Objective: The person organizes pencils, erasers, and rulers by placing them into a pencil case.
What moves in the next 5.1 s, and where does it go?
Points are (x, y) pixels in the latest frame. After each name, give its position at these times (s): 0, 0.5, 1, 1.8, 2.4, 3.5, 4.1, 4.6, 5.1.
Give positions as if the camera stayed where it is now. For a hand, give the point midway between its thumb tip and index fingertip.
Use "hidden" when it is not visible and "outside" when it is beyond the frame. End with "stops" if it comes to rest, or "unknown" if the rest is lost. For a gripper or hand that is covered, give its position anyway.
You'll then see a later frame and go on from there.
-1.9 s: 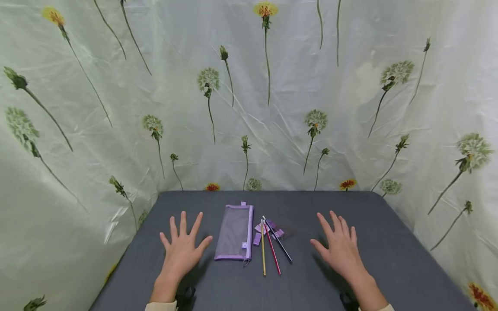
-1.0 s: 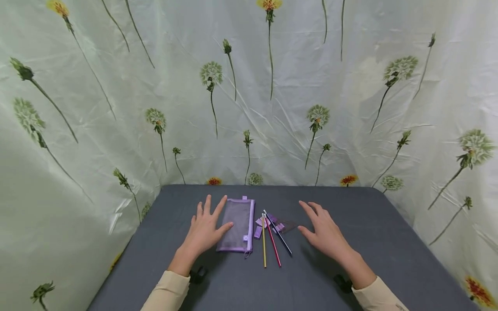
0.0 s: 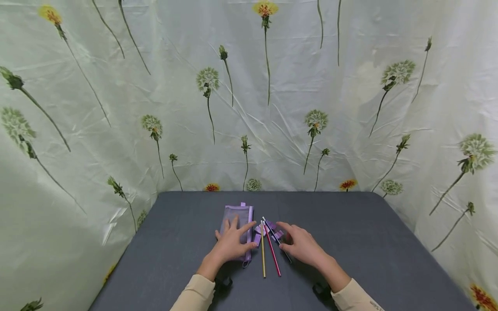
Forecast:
purple mesh pencil case: (237, 232) (236, 232) (237, 232) (238, 227) (240, 227) (237, 224) (236, 227) (240, 228) (247, 229)
dark blue pencil: (277, 239) (277, 239) (277, 239) (282, 237) (281, 231) (280, 228) (277, 228) stops
left hand: (253, 234) (253, 236) (255, 238) (243, 224) (242, 219) (229, 216) (226, 221) (230, 219) (238, 222)
right hand: (276, 236) (274, 244) (274, 244) (278, 243) (280, 239) (276, 231) (274, 232) (273, 231) (271, 226)

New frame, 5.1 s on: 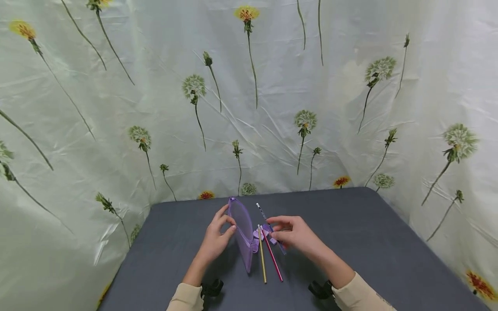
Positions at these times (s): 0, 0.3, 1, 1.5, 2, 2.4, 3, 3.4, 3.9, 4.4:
purple mesh pencil case: (243, 234) (239, 236) (244, 236) (238, 237) (237, 238) (238, 237) (238, 238) (232, 239) stops
dark blue pencil: (271, 229) (260, 226) (253, 225) (243, 222) (238, 224) (238, 226) (237, 229) (227, 234) stops
left hand: (233, 228) (228, 231) (234, 231) (226, 233) (224, 235) (224, 234) (223, 234) (219, 233) stops
right hand: (267, 229) (255, 226) (246, 222) (238, 224) (230, 225) (230, 227) (228, 229) (232, 222) (249, 218) (257, 229)

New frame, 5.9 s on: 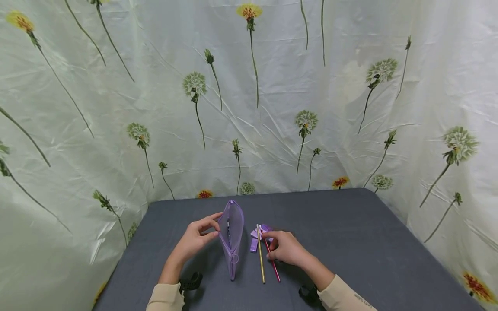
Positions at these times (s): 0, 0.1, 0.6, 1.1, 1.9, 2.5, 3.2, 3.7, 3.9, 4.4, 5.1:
red pencil: (270, 254) (270, 254) (270, 254) (270, 254) (272, 253) (271, 250) (268, 241) (265, 236) (263, 234) (254, 228) (241, 226)
right hand: (262, 249) (262, 250) (262, 252) (263, 253) (265, 251) (265, 249) (262, 240) (260, 237) (258, 233) (249, 228) (234, 225)

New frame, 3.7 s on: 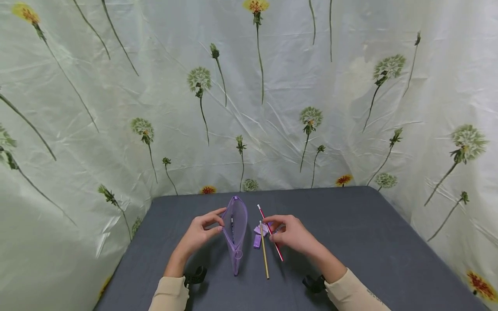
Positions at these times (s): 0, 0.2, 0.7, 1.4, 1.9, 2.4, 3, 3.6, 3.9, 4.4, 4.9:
red pencil: (270, 233) (268, 231) (259, 224) (246, 222) (242, 221) (242, 221) (240, 222) (239, 223) (236, 229) stops
right hand: (265, 234) (262, 230) (253, 224) (238, 222) (235, 219) (236, 221) (232, 220) (232, 223) (233, 224) (240, 216) (252, 220)

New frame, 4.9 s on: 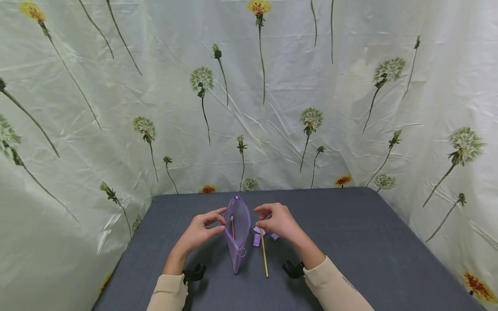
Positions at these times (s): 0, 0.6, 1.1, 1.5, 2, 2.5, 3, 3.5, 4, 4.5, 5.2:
yellow pencil: (264, 250) (264, 250) (263, 249) (263, 248) (263, 248) (263, 248) (264, 249) (264, 247) (263, 245) (265, 237) (263, 228)
right hand: (252, 219) (257, 230) (257, 239) (256, 244) (256, 246) (256, 247) (256, 246) (257, 244) (256, 243) (259, 236) (257, 226)

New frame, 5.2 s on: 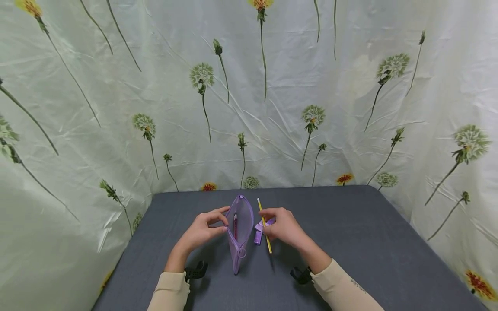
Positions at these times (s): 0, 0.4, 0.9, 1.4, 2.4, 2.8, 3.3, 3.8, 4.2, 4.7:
yellow pencil: (265, 226) (259, 224) (252, 223) (246, 223) (242, 222) (241, 222) (240, 223) (236, 228) stops
right hand: (258, 224) (253, 222) (245, 222) (238, 222) (236, 219) (235, 219) (233, 221) (235, 219) (239, 214) (248, 210)

